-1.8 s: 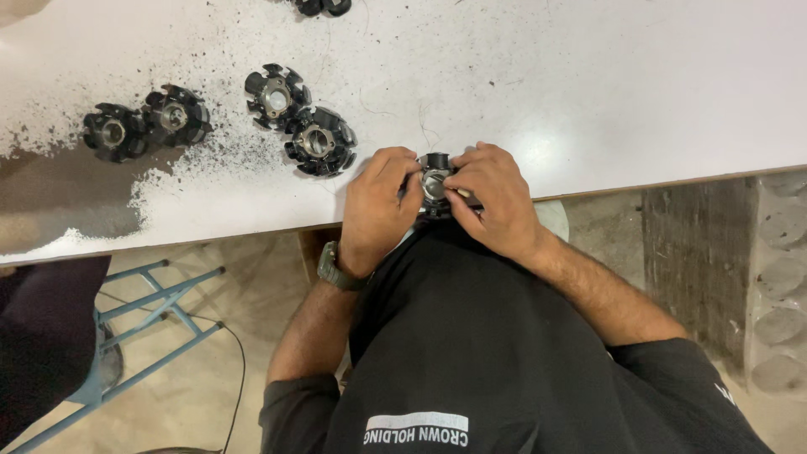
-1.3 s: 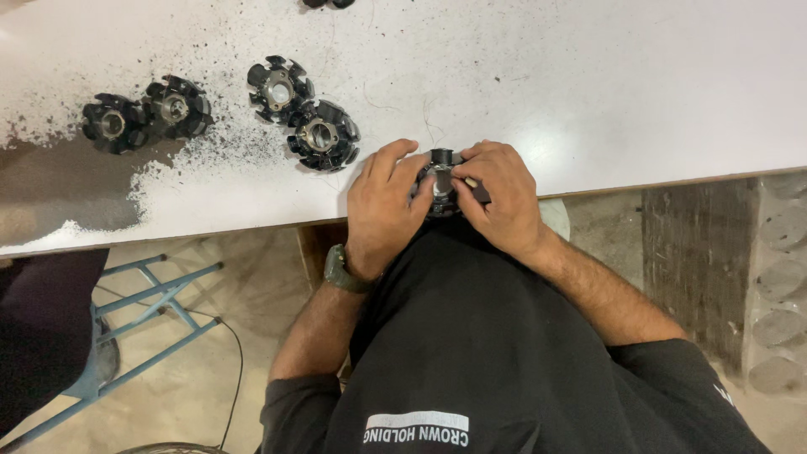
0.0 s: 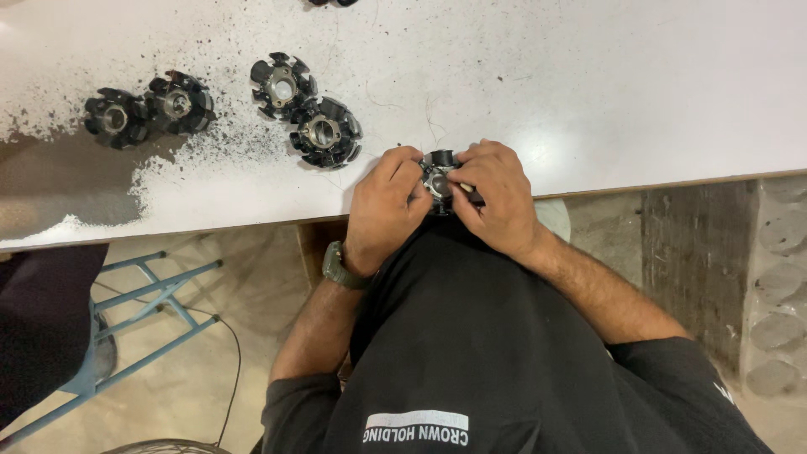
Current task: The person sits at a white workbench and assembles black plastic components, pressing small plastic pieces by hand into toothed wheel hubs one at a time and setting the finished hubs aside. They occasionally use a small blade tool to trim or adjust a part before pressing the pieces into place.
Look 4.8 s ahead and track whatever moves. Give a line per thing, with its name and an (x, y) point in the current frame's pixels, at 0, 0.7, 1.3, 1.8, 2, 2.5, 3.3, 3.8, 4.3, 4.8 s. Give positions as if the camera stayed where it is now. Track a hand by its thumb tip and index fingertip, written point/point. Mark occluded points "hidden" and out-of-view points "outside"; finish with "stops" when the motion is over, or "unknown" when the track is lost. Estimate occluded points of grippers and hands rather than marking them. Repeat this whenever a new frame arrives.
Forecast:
black toothed wheel hub: (439, 182) (431, 192) (597, 31) stops
black toothed wheel hub: (325, 132) (325, 132) (437, 165) (431, 165) (430, 164) (433, 165) stops
small blade tool: (464, 187) (482, 171) (526, 128) (476, 161) (467, 152) (469, 174) (461, 174) (463, 175) (468, 172) (469, 166)
left hand: (419, 183)/(418, 174) (403, 174)/(365, 149) (464, 193)/(431, 110) (425, 167)/(417, 166) (401, 219)/(396, 196) (439, 168)/(431, 156) (439, 164)/(433, 158) (437, 168)/(428, 166) (428, 167)/(414, 150) (424, 166)/(423, 154)
right hand: (452, 188)/(454, 175) (472, 170)/(473, 159) (524, 137)/(536, 120) (466, 160)/(468, 147) (464, 157)/(466, 144) (463, 176)/(465, 160) (456, 174)/(458, 162) (457, 177)/(458, 163) (461, 174)/(464, 160) (461, 169)/(460, 156)

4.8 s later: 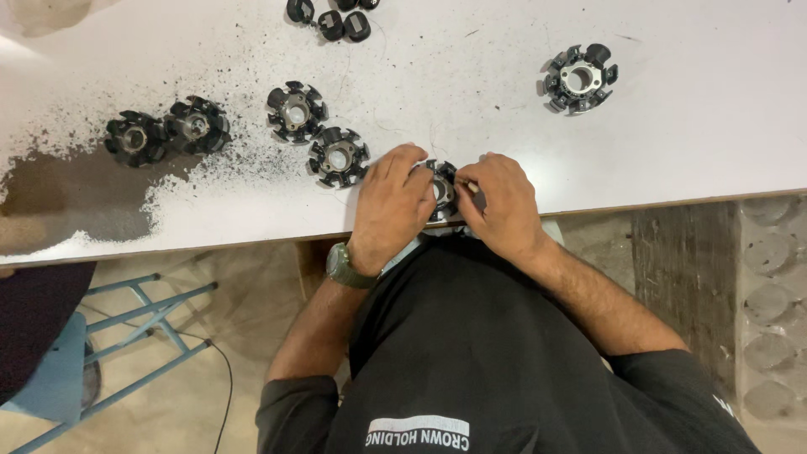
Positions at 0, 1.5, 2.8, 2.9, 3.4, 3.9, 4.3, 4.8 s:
black toothed wheel hub: (436, 190) (444, 198) (555, 109) stops
black toothed wheel hub: (338, 156) (338, 156) (422, 186) (423, 188) (429, 190) stops
small blade tool: (469, 187) (463, 202) (577, 112) (543, 147) (463, 182) (460, 195) stops
left hand: (427, 187)/(426, 176) (431, 194)/(427, 189) (445, 219)/(418, 148) (448, 216)/(430, 175) (430, 193)/(423, 185) (427, 193)/(425, 182) (434, 191)/(430, 184) (431, 191)/(425, 194)
right hand: (461, 190)/(461, 177) (456, 200)/(457, 188) (569, 111)/(580, 105) (539, 149)/(549, 139) (454, 186)/(457, 174) (452, 197)/(453, 184) stops

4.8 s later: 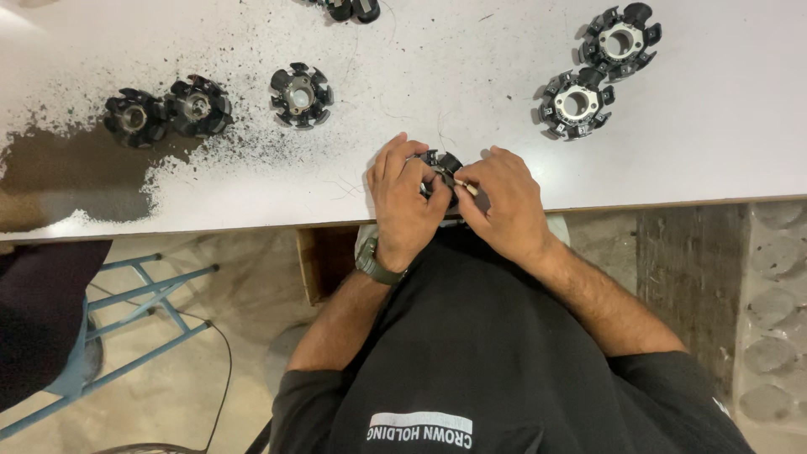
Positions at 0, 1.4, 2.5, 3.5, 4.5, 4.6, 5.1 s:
black toothed wheel hub: (436, 180) (437, 182) (440, 185) (441, 186) (553, 124) stops
black toothed wheel hub: (300, 95) (300, 95) (300, 95) (300, 95) (412, 157) (419, 164) (419, 167)
small blade tool: (465, 187) (471, 171) (464, 188) (463, 198) (570, 116) (564, 121) (456, 165)
left hand: (437, 182)/(431, 185) (424, 177)/(420, 162) (422, 177)/(422, 169) (421, 187)/(420, 171) (420, 192)/(406, 102) (422, 199)/(410, 115) (413, 172)/(402, 173)
right hand: (459, 190)/(462, 176) (460, 171)/(465, 162) (456, 188)/(455, 175) (450, 191)/(450, 180) (562, 119)/(570, 110) (553, 125)/(563, 116) (450, 163)/(451, 152)

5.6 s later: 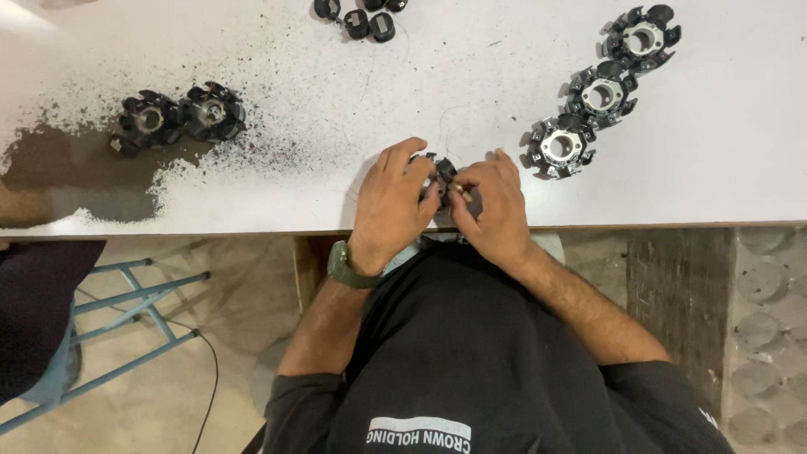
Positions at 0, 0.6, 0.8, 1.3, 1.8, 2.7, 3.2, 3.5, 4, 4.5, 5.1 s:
small blade tool: (463, 193) (457, 192) (454, 190) (458, 190) (455, 193) (464, 182) (462, 185) (457, 194) (457, 202) (460, 202) (454, 209)
left hand: (435, 187)/(431, 169) (430, 185)/(427, 176) (434, 193)/(431, 185) (433, 185)/(428, 184) (432, 186)/(427, 184) (421, 178)/(420, 167) (423, 181)/(425, 167) (422, 183)/(424, 172) (420, 191)/(419, 182) stops
right hand: (455, 194)/(461, 179) (452, 196)/(452, 183) (450, 194)/(451, 181) (451, 194)/(453, 181) (450, 193)/(448, 180) (456, 185)/(457, 174) (453, 188)/(454, 175) (447, 198)/(447, 183) (447, 202)/(447, 188) (449, 201)/(451, 189) (444, 205)/(441, 192)

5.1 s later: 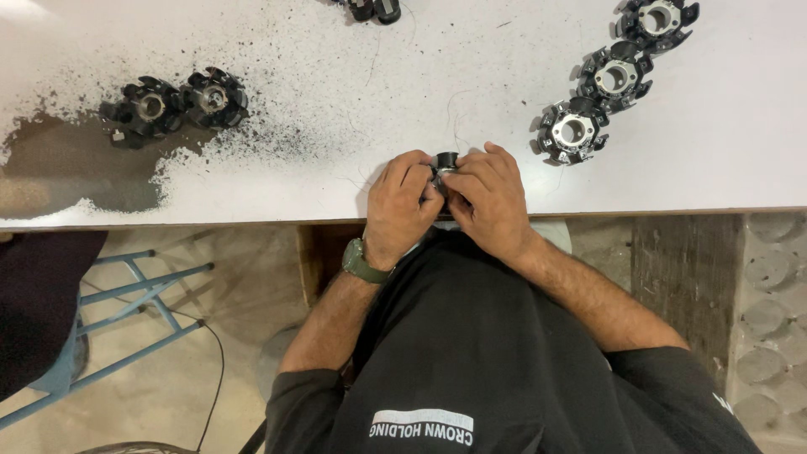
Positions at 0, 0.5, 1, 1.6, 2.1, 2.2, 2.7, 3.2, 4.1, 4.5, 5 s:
black toothed wheel hub: (445, 183) (544, 145) (639, 100) stops
black toothed wheel hub: (214, 98) (210, 94) (365, 108) (425, 146) (443, 170) stops
small blade tool: (462, 197) (565, 146) (601, 127) (553, 158) (477, 164) (477, 165) (480, 175) (471, 181) (473, 182) (471, 181) (481, 171)
left hand: (427, 184)/(427, 175) (247, 90)/(172, 70) (348, 130)/(306, 45) (449, 180)/(406, 89) (444, 176)/(433, 170) (429, 178)/(418, 178) (450, 173)/(446, 153) (445, 173)/(444, 162) (447, 175)/(442, 173) (447, 174)/(441, 172) (437, 177)/(425, 165)
right hand: (451, 193)/(448, 180) (556, 145)/(563, 135) (596, 128)/(606, 122) (549, 163)/(561, 152) (471, 165)/(474, 155) (470, 167)/(473, 157) (474, 177)/(478, 164) (467, 183)/(469, 171) (468, 184)/(469, 174) (465, 182)/(465, 172) (477, 174)/(481, 164)

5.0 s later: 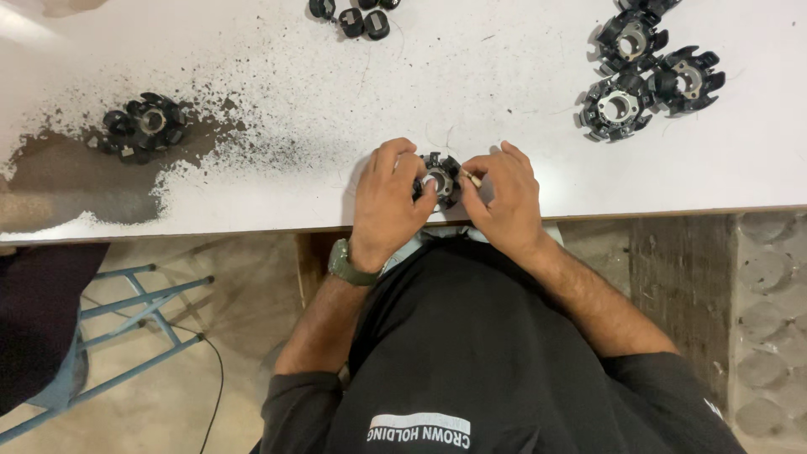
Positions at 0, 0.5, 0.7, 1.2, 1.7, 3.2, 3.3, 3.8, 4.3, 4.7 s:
black toothed wheel hub: (434, 182) (434, 181) (435, 183) (437, 186) (439, 188) (541, 128) (552, 114) (555, 108) stops
black toothed wheel hub: (154, 121) (154, 121) (154, 121) (154, 121) (154, 121) (154, 121) (145, 119) (289, 134) (410, 174) (413, 179)
small blade tool: (470, 178) (468, 175) (466, 176) (465, 177) (459, 186) (555, 123) (572, 108) (572, 101) (568, 101) (557, 116)
small black plastic piece: hidden hidden hidden hidden hidden hidden hidden (198, 62) (221, 53) (221, 53)
small black plastic piece: hidden hidden hidden hidden hidden hidden hidden (262, 73) (334, 53) (334, 53)
left hand: (428, 184)/(416, 173) (429, 179)/(421, 163) (425, 173)/(425, 162) (429, 177)/(431, 165) (420, 181)/(421, 171) (184, 99)/(95, 97) (155, 78)/(47, 82) (329, 144)/(259, 79) (423, 204)/(421, 119) (420, 186)/(396, 169)
right hand: (466, 181)/(469, 170) (460, 177)/(463, 166) (459, 178)/(462, 169) (458, 180)/(461, 167) (452, 190)/(451, 176) (544, 122)/(551, 119) (564, 108)/(573, 107) (566, 101)/(575, 99) (562, 104)/(570, 93) (550, 117)/(560, 109)

